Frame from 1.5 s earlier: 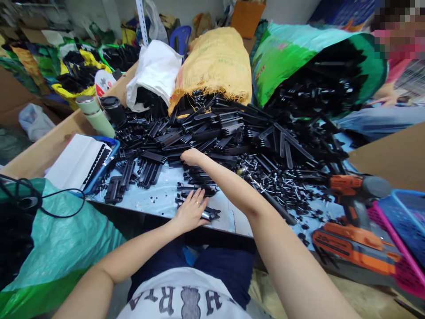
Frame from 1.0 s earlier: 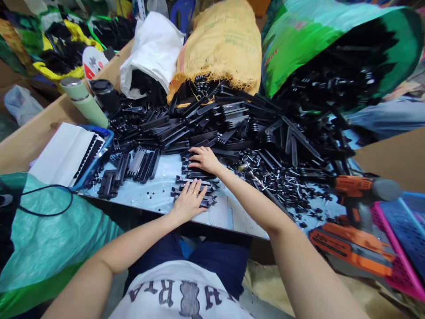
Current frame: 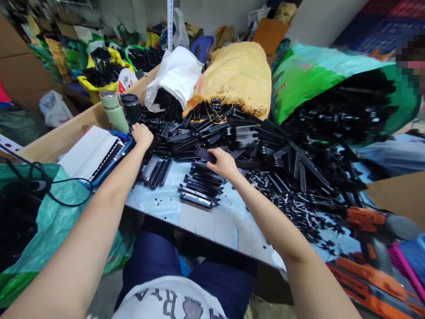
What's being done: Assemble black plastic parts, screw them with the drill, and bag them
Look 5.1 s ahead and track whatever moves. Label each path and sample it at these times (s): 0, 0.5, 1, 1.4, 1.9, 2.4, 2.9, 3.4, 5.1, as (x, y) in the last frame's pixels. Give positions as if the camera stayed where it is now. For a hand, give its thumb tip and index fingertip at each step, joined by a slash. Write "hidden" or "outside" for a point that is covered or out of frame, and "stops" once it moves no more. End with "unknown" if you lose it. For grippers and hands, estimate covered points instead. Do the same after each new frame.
flat black plastic bar: (207, 156) (225, 231) (229, 220) (230, 225) (224, 225) (214, 227) (212, 223) (217, 224) (214, 226)
left hand: (147, 131)/(142, 128) (154, 134)/(152, 127) (217, 218)/(218, 204) (217, 221)/(223, 208) (217, 223)/(224, 209) (203, 229)/(210, 216) (205, 222)/(213, 218) (211, 229)/(219, 219) unknown
right hand: (208, 162)/(206, 152) (232, 229)/(216, 224) (236, 220)/(230, 205) (234, 230)/(226, 209) (221, 238)/(220, 212) (287, 184)/(286, 179) (328, 169)/(332, 175) (362, 172)/(356, 176) (315, 226)/(322, 218)

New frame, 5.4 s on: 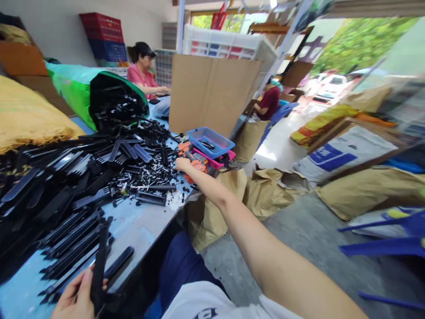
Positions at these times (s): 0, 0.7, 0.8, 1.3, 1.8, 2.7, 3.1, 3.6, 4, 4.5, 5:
flat black plastic bar: (118, 265) (118, 265) (118, 265) (118, 265) (132, 273) (128, 262) (125, 261) (121, 261) (117, 261) (121, 259) (127, 255)
long black plastic strip: (100, 266) (99, 278) (95, 281) (105, 278) (97, 286) (107, 280) (136, 252) (149, 238) (149, 238) (149, 238) (138, 253)
left hand: (91, 271)/(91, 269) (87, 289)/(87, 285) (86, 291)/(86, 288) (95, 290)/(96, 286) (120, 261)/(123, 252) (131, 264)/(120, 254) (131, 222)/(135, 213) (128, 219)/(129, 217) (82, 288)/(84, 292) (95, 283)/(97, 277) (118, 277)/(116, 262)
right hand: (177, 163)/(180, 159) (183, 159)/(187, 144) (183, 157)/(184, 142) (177, 155)/(175, 147) (143, 263)/(138, 255) (136, 251)/(137, 244) (145, 247)/(146, 238) (162, 175)/(159, 173) (162, 178)/(161, 176) (137, 211)/(139, 209) (134, 248)/(131, 249)

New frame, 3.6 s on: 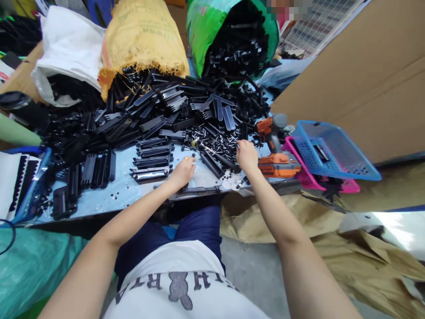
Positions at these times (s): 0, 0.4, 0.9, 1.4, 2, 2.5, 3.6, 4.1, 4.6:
flat black plastic bar: (173, 188) (172, 186) (174, 187) (178, 187) (178, 235) (174, 211) (163, 206) (168, 193) (166, 193)
long black plastic strip: (199, 191) (199, 191) (199, 191) (186, 193) (196, 238) (182, 204) (170, 196) stops
left hand: (192, 165)/(194, 164) (153, 184)/(152, 186) (158, 187)/(160, 185) (170, 195)/(172, 186) (161, 222)/(166, 223) (154, 214)/(168, 211) (150, 195)/(152, 214) (162, 190)/(156, 193) (160, 196)/(161, 187)
right hand: (239, 149)/(236, 145) (235, 152)/(234, 149) (204, 165)/(205, 164) (186, 188)/(183, 186) (199, 220)/(196, 221) (168, 203)/(159, 198) (173, 212)/(176, 213) (173, 196)/(180, 185) (174, 198)/(166, 187)

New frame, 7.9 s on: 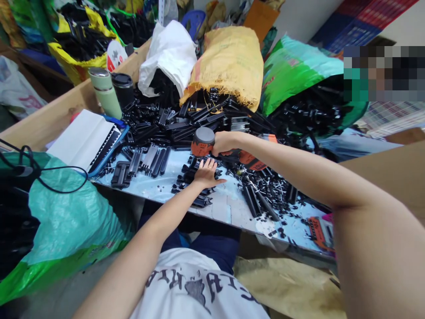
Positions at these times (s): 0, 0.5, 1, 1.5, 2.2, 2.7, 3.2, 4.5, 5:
orange cordless drill: (229, 149) (224, 158) (218, 170) (214, 181) (261, 156) (262, 161) (257, 170) hidden (343, 219)
left hand: (227, 179)/(217, 162) (219, 200)/(209, 177) (219, 201)/(210, 179) (218, 201)/(213, 181) (209, 211)/(206, 180) unknown
right hand: (217, 156)/(217, 155) (211, 167)/(212, 164) (204, 183)/(205, 176) (204, 193)/(201, 186) (244, 162)/(247, 159) (247, 166)/(248, 164) (244, 178)/(246, 174) unknown

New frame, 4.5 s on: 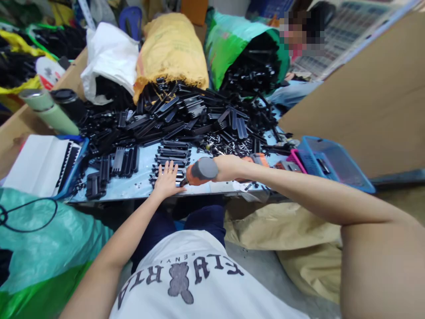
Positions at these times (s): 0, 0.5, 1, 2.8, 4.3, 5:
flat black plastic bar: hidden hidden hidden hidden (165, 156) (190, 173)
small black plastic connector: hidden hidden hidden hidden (121, 122) (183, 176)
left hand: (187, 188)/(178, 165) (187, 187)/(179, 165) (159, 183)/(158, 180) outside (126, 132)/(127, 133) (180, 177)/(179, 171)

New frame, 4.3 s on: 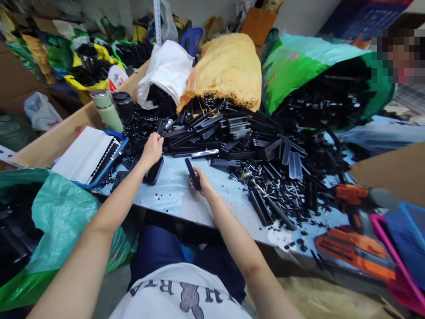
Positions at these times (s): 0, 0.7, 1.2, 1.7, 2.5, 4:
flat black plastic bar: (193, 174) (217, 203) (219, 204) (213, 208) (209, 205) (208, 205)
small black plastic connector: (160, 130) (208, 204) (215, 199) hidden hidden hidden
left hand: (161, 141)/(162, 141) (205, 205)/(204, 196) (213, 205)/(215, 194) (203, 200)/(200, 187) (206, 208)/(210, 199) (204, 222)/(209, 200)
right hand: (193, 168)/(187, 170) (216, 207)/(212, 195) (220, 211)/(218, 192) (222, 205)/(221, 189) (288, 156)/(305, 159) (308, 155)/(319, 158)

